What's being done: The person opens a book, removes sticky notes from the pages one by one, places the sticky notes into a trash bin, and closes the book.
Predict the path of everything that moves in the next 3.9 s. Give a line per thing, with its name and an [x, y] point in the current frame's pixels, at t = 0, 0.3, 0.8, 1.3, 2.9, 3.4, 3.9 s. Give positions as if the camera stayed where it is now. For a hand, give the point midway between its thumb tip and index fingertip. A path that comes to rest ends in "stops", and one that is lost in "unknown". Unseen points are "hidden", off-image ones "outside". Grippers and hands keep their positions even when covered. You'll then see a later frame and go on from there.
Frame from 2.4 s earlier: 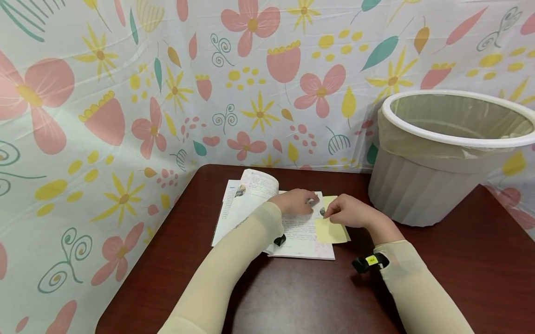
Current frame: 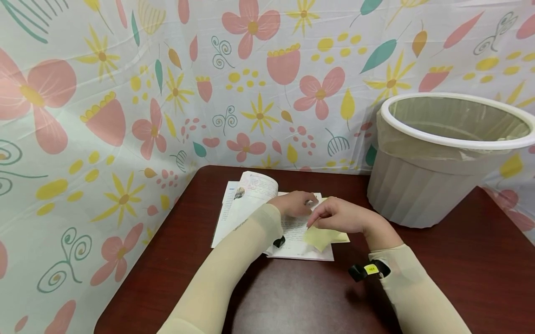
yellow sticky note: [320, 238] [318, 233] [331, 218] [372, 157] hidden hidden hidden
right hand: [319, 226] [319, 220] [332, 201] [371, 136] unknown

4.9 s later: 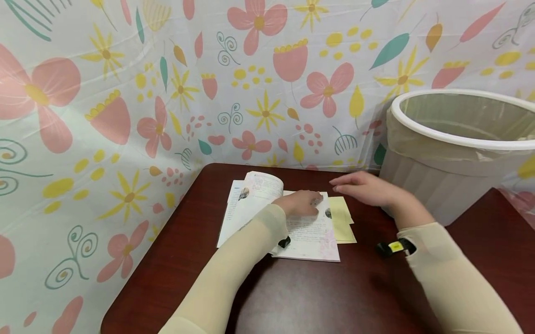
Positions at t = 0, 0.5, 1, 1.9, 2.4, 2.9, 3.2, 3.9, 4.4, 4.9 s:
left hand: [330, 205] [328, 206] [329, 206] [327, 199] [311, 200] [280, 209] [267, 208] [250, 212] [242, 215] [235, 212]
right hand: [341, 187] [330, 208] [331, 210] [333, 205] [329, 210] [328, 209] [326, 204] [291, 185] [264, 214] [263, 230]

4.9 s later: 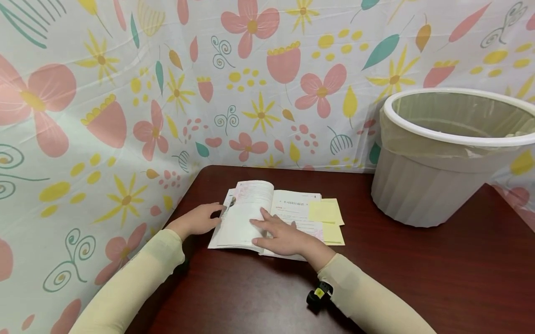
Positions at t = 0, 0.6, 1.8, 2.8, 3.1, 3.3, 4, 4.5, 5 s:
yellow sticky note: [325, 211] [325, 211] [325, 211] [318, 211] [316, 213] [315, 213] [305, 217] [302, 225] [298, 239]
left hand: [232, 213] [256, 208] [308, 186] [314, 211] stops
right hand: [259, 230] [267, 229] [325, 201] [334, 199] [330, 199] [328, 201] [320, 211] [326, 222] [328, 233]

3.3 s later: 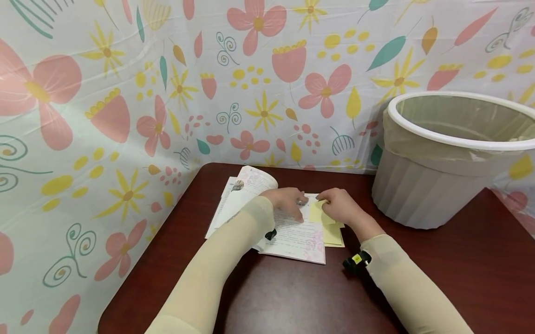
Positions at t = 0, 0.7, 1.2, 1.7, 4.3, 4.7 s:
yellow sticky note: [322, 212] [315, 217] [314, 225] [317, 238] hidden hidden
right hand: [330, 201] [322, 211] [328, 222] [330, 232] unknown

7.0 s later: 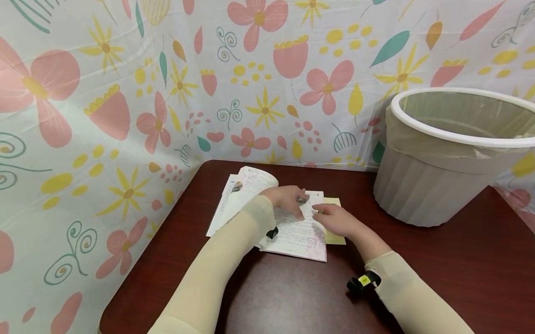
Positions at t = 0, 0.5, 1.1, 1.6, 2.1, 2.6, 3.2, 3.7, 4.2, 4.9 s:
open book: [268, 219] [268, 219] [268, 219] [269, 219] [269, 218] [271, 218] [271, 218] [276, 219] [284, 216] [285, 215]
left hand: [316, 208] [316, 209] [316, 209] [317, 209] [316, 200] [300, 215] [265, 218] [264, 225] [271, 223] [270, 221]
right hand: [321, 211] [318, 225] [323, 221] [319, 219] [319, 219] [319, 219] [320, 218] [327, 215] [327, 196] [280, 197]

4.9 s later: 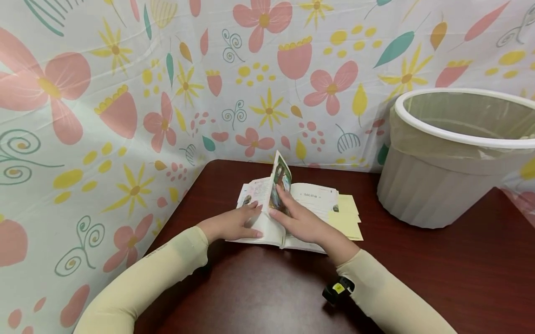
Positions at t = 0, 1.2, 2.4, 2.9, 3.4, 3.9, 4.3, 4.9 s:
yellow sticky note: [344, 225] [344, 225] [344, 225] [344, 225] [346, 223] [343, 223] [341, 221] [332, 224]
left hand: [273, 220] [252, 215] [318, 187] [336, 197] [335, 211] stops
right hand: [283, 196] [283, 218] [334, 207] [348, 206] [350, 211] [356, 215] [354, 217] [355, 226]

